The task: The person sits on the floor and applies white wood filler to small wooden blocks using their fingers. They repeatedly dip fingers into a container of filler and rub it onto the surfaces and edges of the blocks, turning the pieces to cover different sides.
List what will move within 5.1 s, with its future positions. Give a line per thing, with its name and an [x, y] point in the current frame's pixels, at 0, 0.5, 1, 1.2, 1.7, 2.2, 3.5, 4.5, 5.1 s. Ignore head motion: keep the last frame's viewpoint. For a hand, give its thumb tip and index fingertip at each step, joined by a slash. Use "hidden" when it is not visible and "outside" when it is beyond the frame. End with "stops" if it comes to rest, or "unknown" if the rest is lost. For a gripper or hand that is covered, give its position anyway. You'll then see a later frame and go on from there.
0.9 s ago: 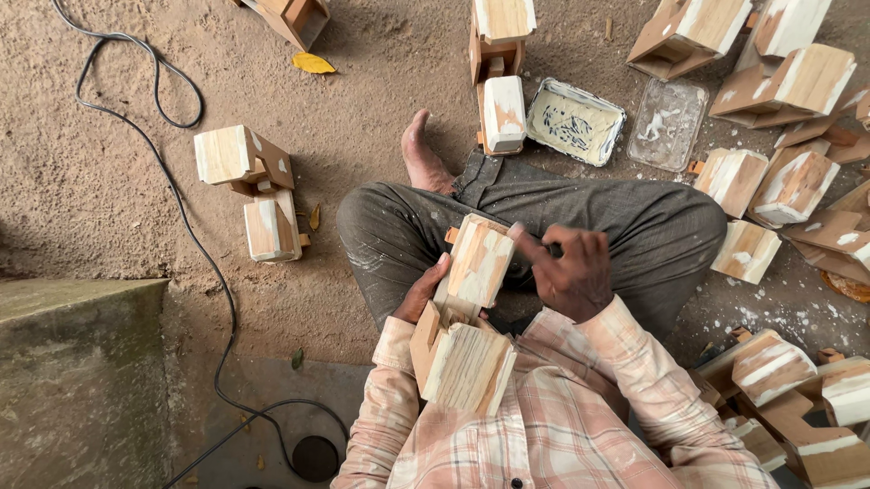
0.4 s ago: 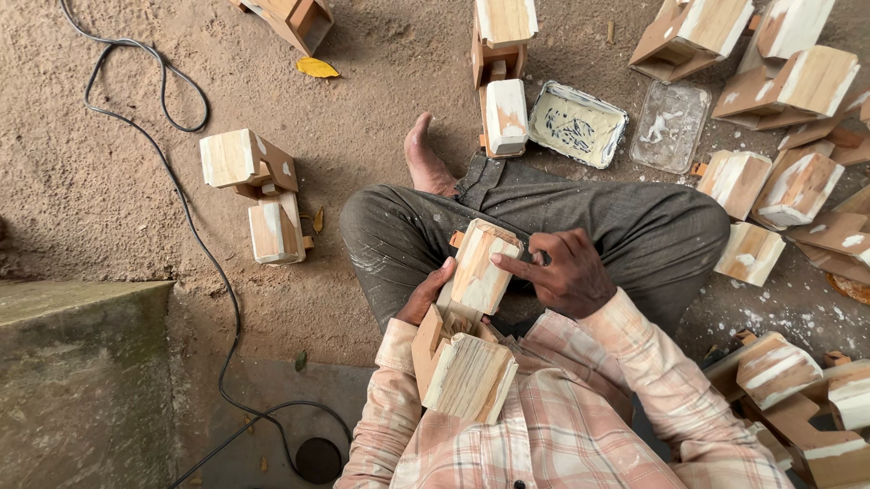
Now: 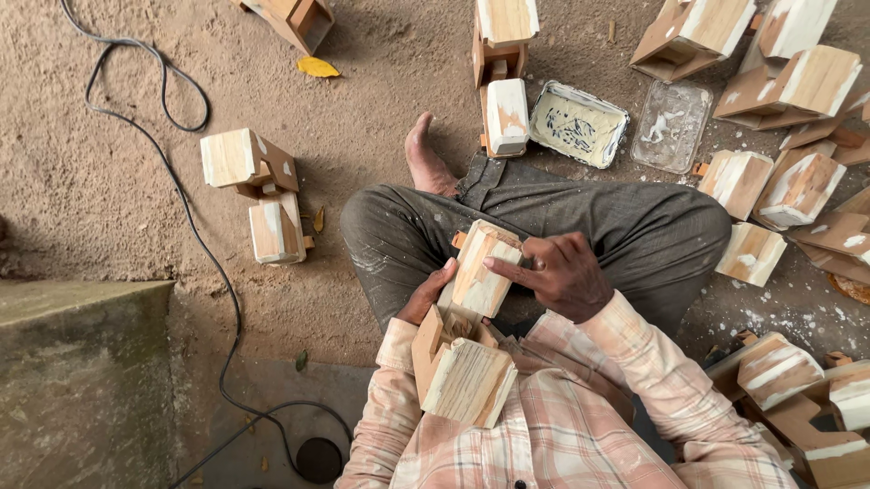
wooden toy truck with white filler: [468, 323] [468, 322] [463, 321] [467, 320] [466, 319] [465, 319] [463, 312] [432, 312] [448, 324]
left hand: [447, 260]/[475, 268] [446, 264]/[472, 271] [445, 262]/[470, 266] [446, 259]/[471, 263] [445, 260]/[473, 261] [445, 257]/[478, 260] [442, 254]/[478, 255] [436, 272]/[489, 258] [461, 282]/[503, 259]
right hand: [537, 255]/[492, 259] [552, 252]/[506, 243] [556, 253]/[513, 246] [559, 249]/[524, 238] [541, 264]/[504, 257] [516, 308]/[485, 303] [505, 316]/[482, 301] [540, 262]/[581, 192] [553, 299]/[534, 177]

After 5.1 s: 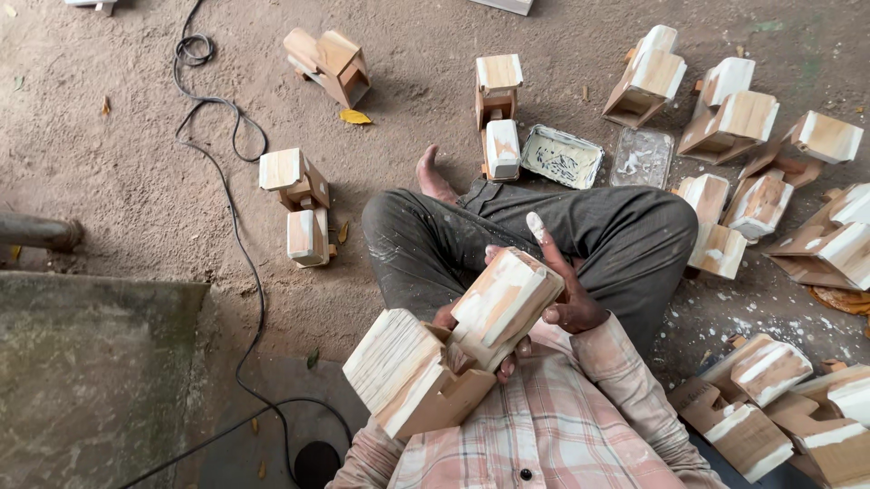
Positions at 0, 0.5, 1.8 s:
wooden toy truck with white filler: [455, 346] [457, 312] [471, 242]
left hand: [468, 305]/[505, 289] [481, 283]/[510, 260] [480, 279]/[470, 253]
right hand: [549, 317]/[532, 222] [552, 290]/[541, 225] [541, 304]/[623, 208]

